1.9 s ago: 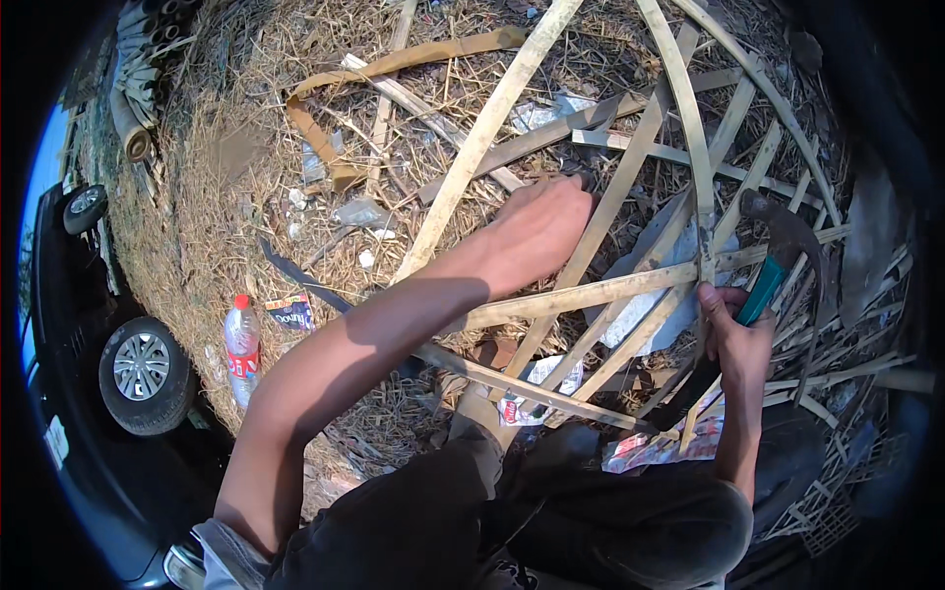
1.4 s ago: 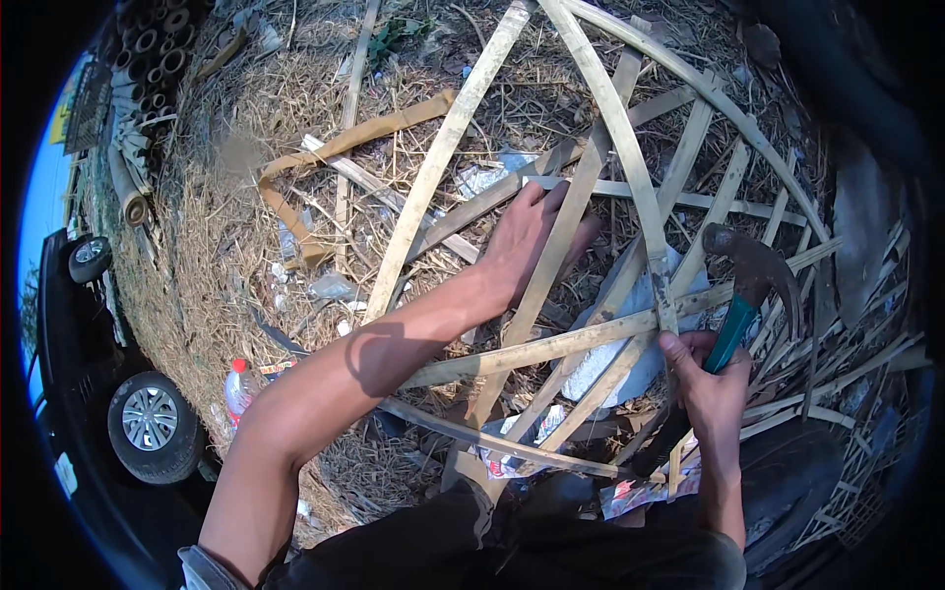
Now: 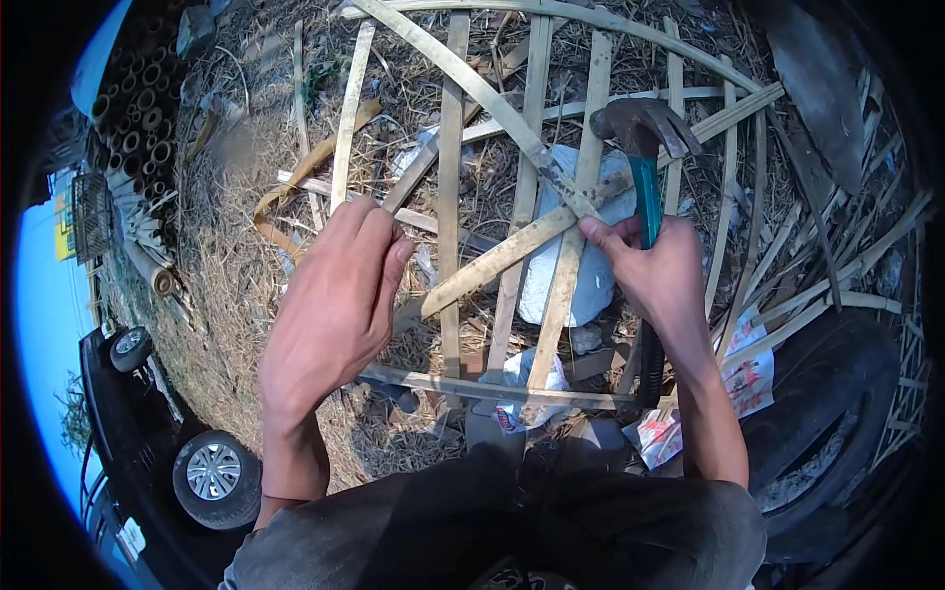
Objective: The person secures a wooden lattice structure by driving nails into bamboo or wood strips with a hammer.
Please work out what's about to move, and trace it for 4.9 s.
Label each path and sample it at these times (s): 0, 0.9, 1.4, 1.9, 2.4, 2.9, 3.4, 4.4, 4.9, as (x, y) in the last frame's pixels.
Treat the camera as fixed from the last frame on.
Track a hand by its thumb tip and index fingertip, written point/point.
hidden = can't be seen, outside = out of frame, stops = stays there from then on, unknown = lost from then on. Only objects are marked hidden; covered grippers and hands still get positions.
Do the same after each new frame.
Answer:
claw hammer with teal and black handle: (648, 221) (678, 224) (682, 218) (686, 218) (673, 218) (678, 208) (698, 197) (645, 190) (602, 152)
bamboo strip lattice: (554, 221) (565, 224) (573, 223) (578, 223) (569, 229) (565, 229) (592, 199) (544, 224) (509, 192)
left hand: (398, 247)/(388, 248) (494, 187)/(495, 177) (532, 198)/(537, 189) (525, 191)/(526, 177) (444, 197)/(438, 214) (498, 196)/(520, 186) (528, 157)/(554, 177) (477, 199)/(480, 219) (434, 188)/(432, 210)
right hand: (589, 229)/(617, 250) (619, 215)/(654, 245) (622, 225)/(653, 251) (623, 226)/(652, 252) (612, 216)/(653, 239) (616, 204)/(662, 224) (639, 180)/(678, 207) (586, 200)/(632, 205) (539, 169)/(589, 157)

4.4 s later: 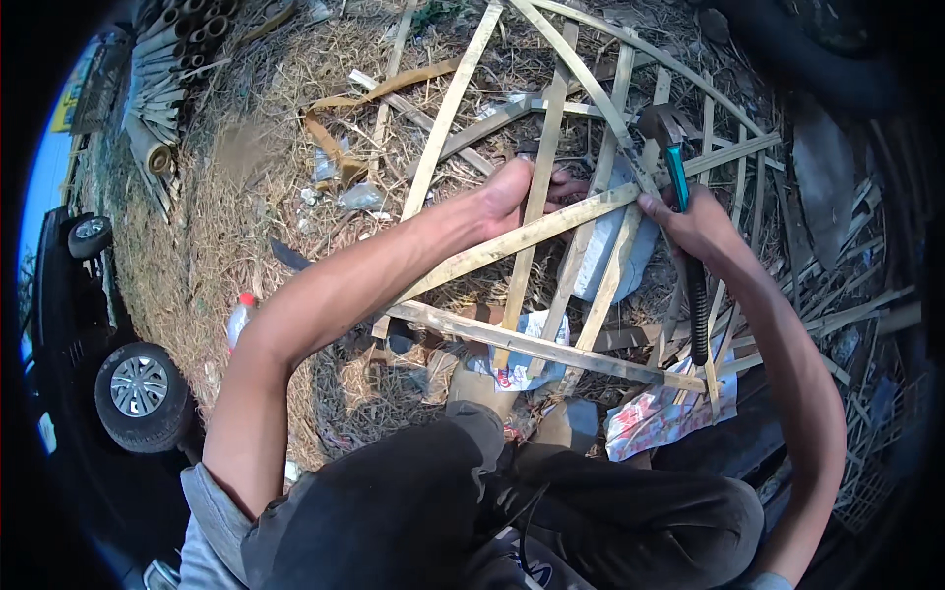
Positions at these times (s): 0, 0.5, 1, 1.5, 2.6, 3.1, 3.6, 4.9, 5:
claw hammer with teal and black handle: (684, 204) (655, 169) (735, 174) (720, 175) (729, 267) (711, 175) (736, 226) (723, 285) (718, 287)
bamboo strip lattice: (598, 206) (574, 174) (654, 165) (652, 168) (635, 172) (651, 150) (667, 167) (682, 217) (680, 217)
left hand: (555, 167)/(556, 182) (530, 143)/(527, 157) (607, 121)/(623, 143) (590, 129)/(597, 138) (594, 90)/(598, 101) (600, 86)/(607, 101) (635, 103)/(636, 118) (658, 138)/(640, 139) (695, 147)/(683, 133)
right hand: (641, 196)/(668, 213) (610, 163)/(640, 171) (692, 159)/(715, 178) (691, 161)/(716, 192) (705, 164)/(710, 174) (690, 171)/(701, 185) (711, 203)/(718, 232) (703, 262)/(702, 281) (697, 262)/(696, 283)

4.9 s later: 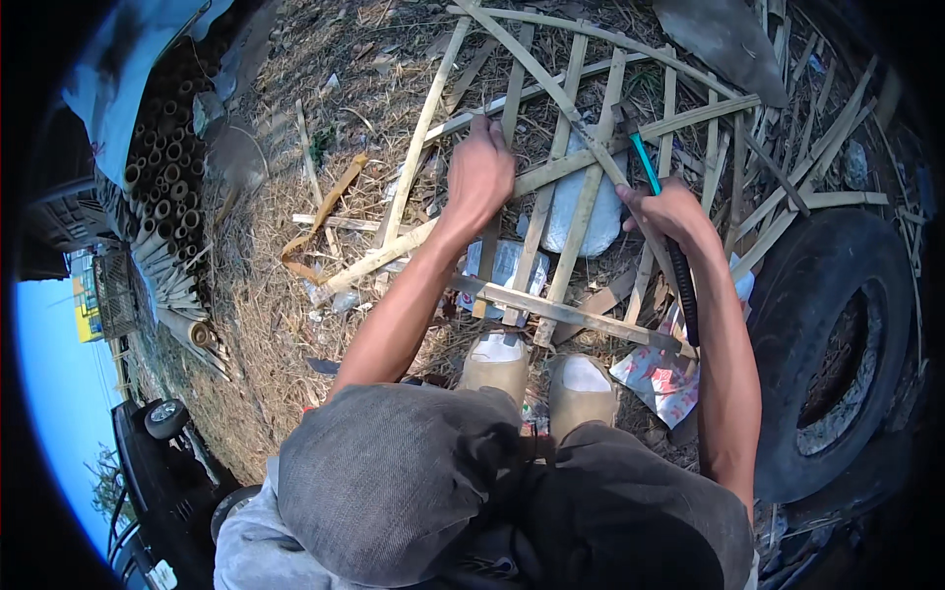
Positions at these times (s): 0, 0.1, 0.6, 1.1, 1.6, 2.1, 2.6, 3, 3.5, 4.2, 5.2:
left hand: (497, 123)/(491, 132) (511, 109)/(501, 105) (588, 137)/(583, 128) (584, 148)/(567, 147) (589, 145)/(570, 142) (588, 170)/(580, 164) (587, 147)/(582, 134) (588, 136)/(582, 122) (593, 128)/(579, 115) (582, 133)/(580, 119) (592, 158)/(582, 141)
right hand: (620, 190)/(639, 207) (616, 194)/(636, 212) (611, 193)/(635, 221) (608, 199)/(645, 209) (609, 198)/(649, 210) (609, 207)/(638, 220) (611, 203)/(637, 207) (619, 193)/(646, 198) (615, 188)/(649, 190) (613, 196)/(644, 198) (612, 204)/(650, 194)

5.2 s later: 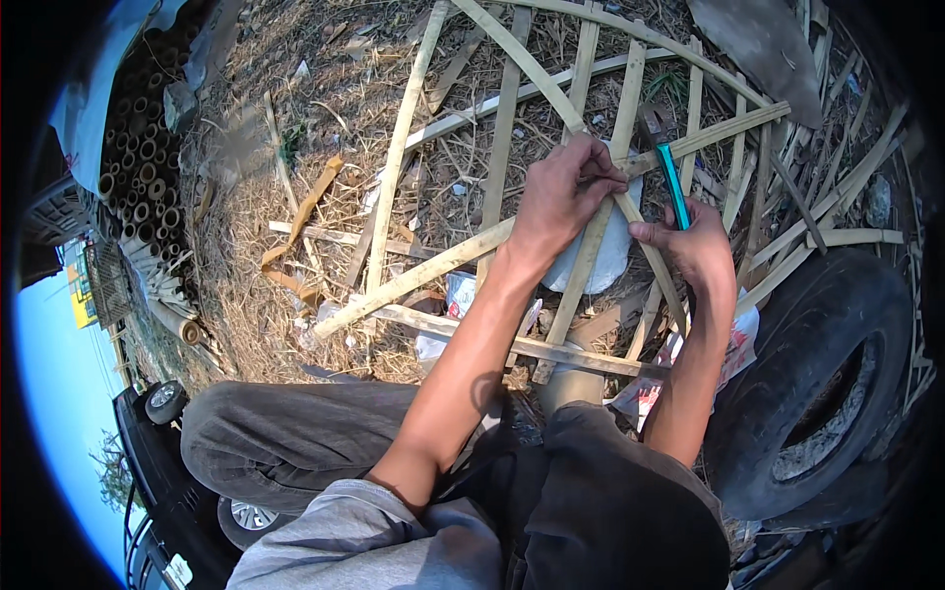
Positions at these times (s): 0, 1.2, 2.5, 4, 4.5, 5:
left hand: (612, 183)/(603, 164) (617, 184)/(610, 154) (617, 191)/(625, 173) stops
right hand: (628, 233)/(671, 225) (621, 186)/(657, 211) (630, 200)/(657, 209) stops

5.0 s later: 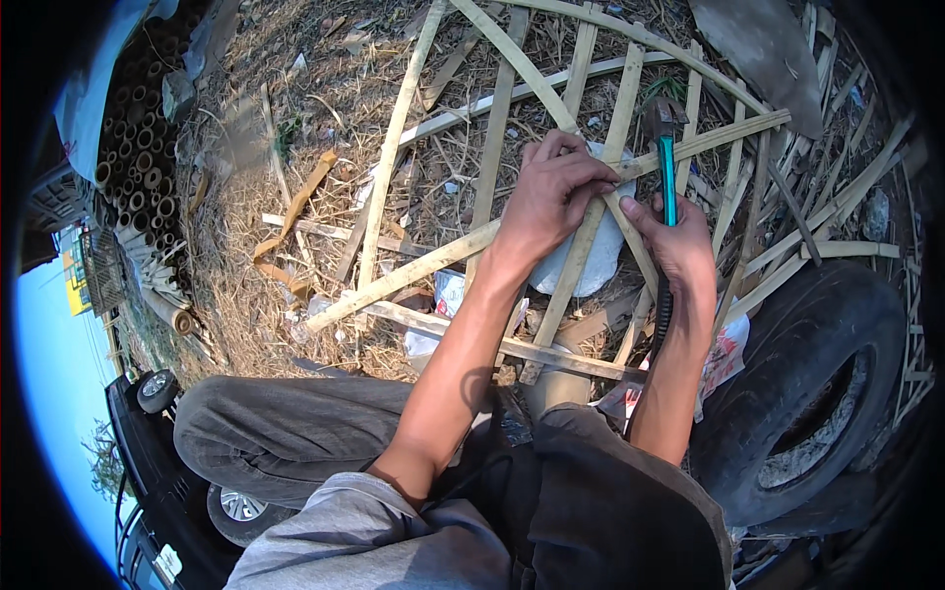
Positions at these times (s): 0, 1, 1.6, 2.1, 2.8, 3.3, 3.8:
claw hammer with teal and black handle: (669, 215) (672, 217) (702, 271) (679, 280) stops
left hand: (603, 190)/(611, 176) (599, 188)/(609, 175) (604, 185)/(607, 170) (599, 183)/(597, 162) (595, 176)/(590, 154) stops
right hand: (620, 203)/(652, 216) (623, 198)/(656, 217) (723, 255)/(685, 304) (696, 281)/(661, 320) (681, 278)/(656, 320) (675, 287)/(646, 331) (680, 284)/(655, 331)

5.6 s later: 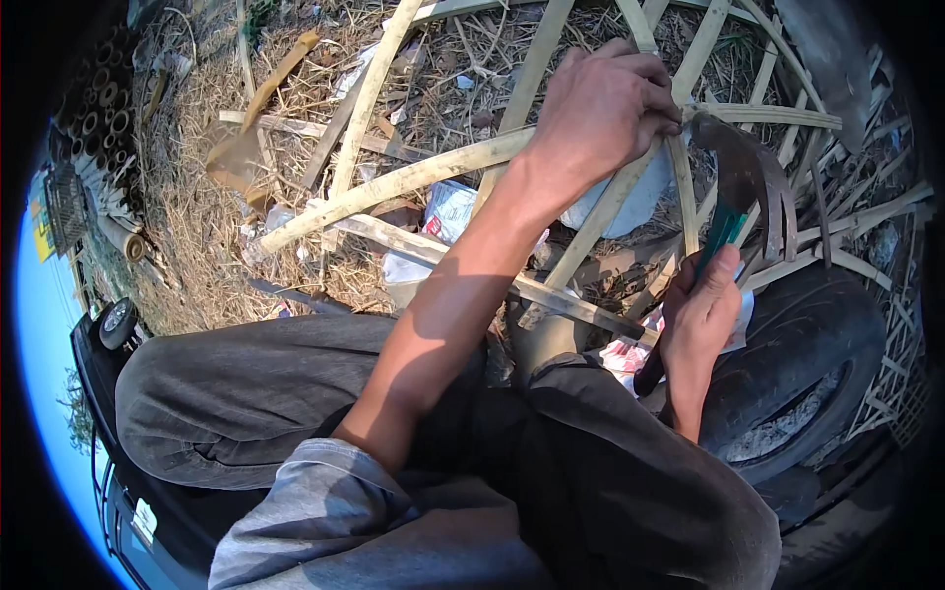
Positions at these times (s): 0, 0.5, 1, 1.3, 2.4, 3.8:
claw hammer with teal and black handle: (721, 242) (719, 251) (731, 265) (710, 237) (733, 263) (749, 235)
bamboo strip lattice: (647, 127) (640, 128) (631, 131) (624, 133) (634, 139) (643, 129)
left hand: (658, 127)/(659, 115) (657, 161)/(668, 99) (658, 128)/(673, 63) (651, 140)/(675, 66) (673, 160)/(685, 83) (656, 156)/(683, 73)
right hand: (736, 257)/(689, 297) (734, 264)/(677, 300) (753, 276)/(692, 302) (718, 252)/(682, 285) (749, 269)/(693, 283) (731, 256)/(773, 244)

